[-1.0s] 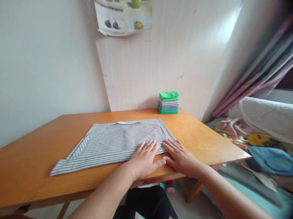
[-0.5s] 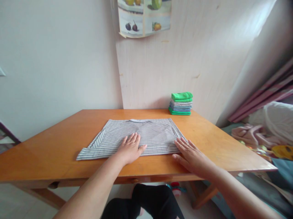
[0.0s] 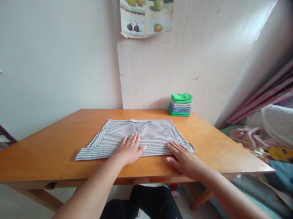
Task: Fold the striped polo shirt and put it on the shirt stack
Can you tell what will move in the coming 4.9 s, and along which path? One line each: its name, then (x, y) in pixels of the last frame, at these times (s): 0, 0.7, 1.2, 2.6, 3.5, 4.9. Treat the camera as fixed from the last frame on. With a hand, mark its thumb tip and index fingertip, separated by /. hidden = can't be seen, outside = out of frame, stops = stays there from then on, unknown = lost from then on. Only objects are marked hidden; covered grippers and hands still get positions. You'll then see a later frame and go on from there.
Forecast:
grey and white striped polo shirt: (138, 135) (138, 135) (138, 135) (138, 135) (138, 135) (134, 140)
right hand: (167, 160)/(165, 146) (177, 156)/(174, 143) (159, 161)/(157, 145) (150, 167)/(148, 150) (151, 167)/(148, 150) (152, 168)/(148, 150)

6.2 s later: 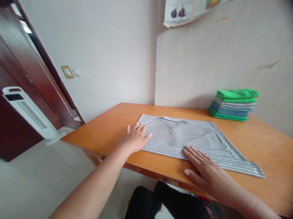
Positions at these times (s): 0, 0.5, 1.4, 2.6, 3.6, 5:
left hand: (150, 135)/(146, 126) (156, 139)/(153, 130) (179, 166)/(178, 148) (176, 166)/(176, 147) (145, 140)/(143, 133) (130, 145)/(136, 143)
right hand: (188, 172)/(184, 151) (188, 172)/(184, 151) (185, 172)/(183, 149) (219, 167)/(218, 149) (233, 178)/(223, 161) (245, 169)/(237, 166)

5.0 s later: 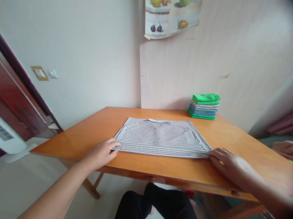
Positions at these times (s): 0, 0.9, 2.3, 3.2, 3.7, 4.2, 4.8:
grey and white striped polo shirt: (159, 137) (161, 136) (159, 127) (160, 128) (161, 128) (160, 129) (157, 127)
left hand: (116, 150)/(122, 147) (116, 145)/(118, 145) (132, 118)/(130, 120) (131, 119)/(130, 121) (129, 119)/(129, 118) (129, 119)/(128, 119) (151, 118)/(151, 118)
right hand: (212, 159)/(207, 157) (213, 155)/(211, 157) (188, 121)/(191, 124) (190, 123)/(190, 126) (190, 123)/(190, 126) (191, 122)/(193, 124) (195, 118)/(196, 121)

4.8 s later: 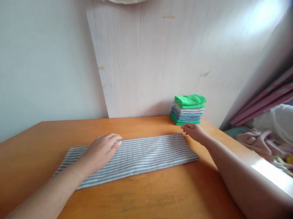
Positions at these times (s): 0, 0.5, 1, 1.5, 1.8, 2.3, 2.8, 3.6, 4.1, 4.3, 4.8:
grey and white striped polo shirt: (134, 156) (133, 156) (131, 156) (135, 159) (138, 191) outside stops
left hand: (121, 143)/(122, 140) (126, 154)/(127, 141) (128, 156)/(128, 141) (129, 160)/(127, 144) (127, 194)/(127, 164) (157, 200)/(151, 167) (164, 210)/(150, 170) (167, 216)/(150, 169) unknown
right hand: (182, 127)/(183, 131) (181, 133)/(179, 134) (165, 139)/(163, 132) (165, 145)/(164, 134) (176, 167)/(172, 149) (166, 184)/(161, 158) (157, 196)/(156, 165) (181, 176)/(180, 154) (183, 172)/(184, 153) (172, 174)/(173, 153) (162, 192)/(163, 161)

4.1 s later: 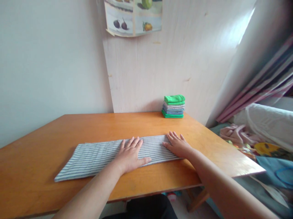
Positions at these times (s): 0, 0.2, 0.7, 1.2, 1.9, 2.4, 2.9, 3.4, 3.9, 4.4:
right hand: (163, 143)/(167, 135) (154, 141)/(158, 133) (147, 149)/(151, 137) (159, 143)/(163, 134) (141, 147)/(141, 139) (139, 152)/(142, 140) (138, 154)/(143, 141) (128, 150)/(134, 136) (125, 158)/(130, 143) (125, 159)/(129, 144)

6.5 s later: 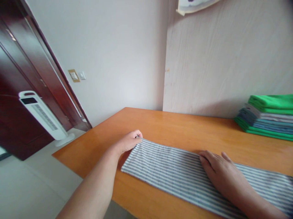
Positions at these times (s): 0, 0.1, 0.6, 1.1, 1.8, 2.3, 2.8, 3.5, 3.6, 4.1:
left hand: (142, 141)/(142, 141) (142, 141)/(142, 141) (142, 140)/(143, 138) (139, 132)/(141, 130) (154, 156)/(148, 140) (169, 158)/(165, 142) (169, 160)/(164, 143) (171, 159)/(164, 142) stops
right hand: (202, 160)/(199, 158) (203, 159)/(199, 156) (188, 174)/(186, 155) (188, 174)/(185, 154) (186, 178)/(184, 153) (184, 176)/(184, 151) (185, 176)/(185, 151) (211, 175)/(214, 155) (212, 176)/(213, 155) (232, 180)/(234, 160)

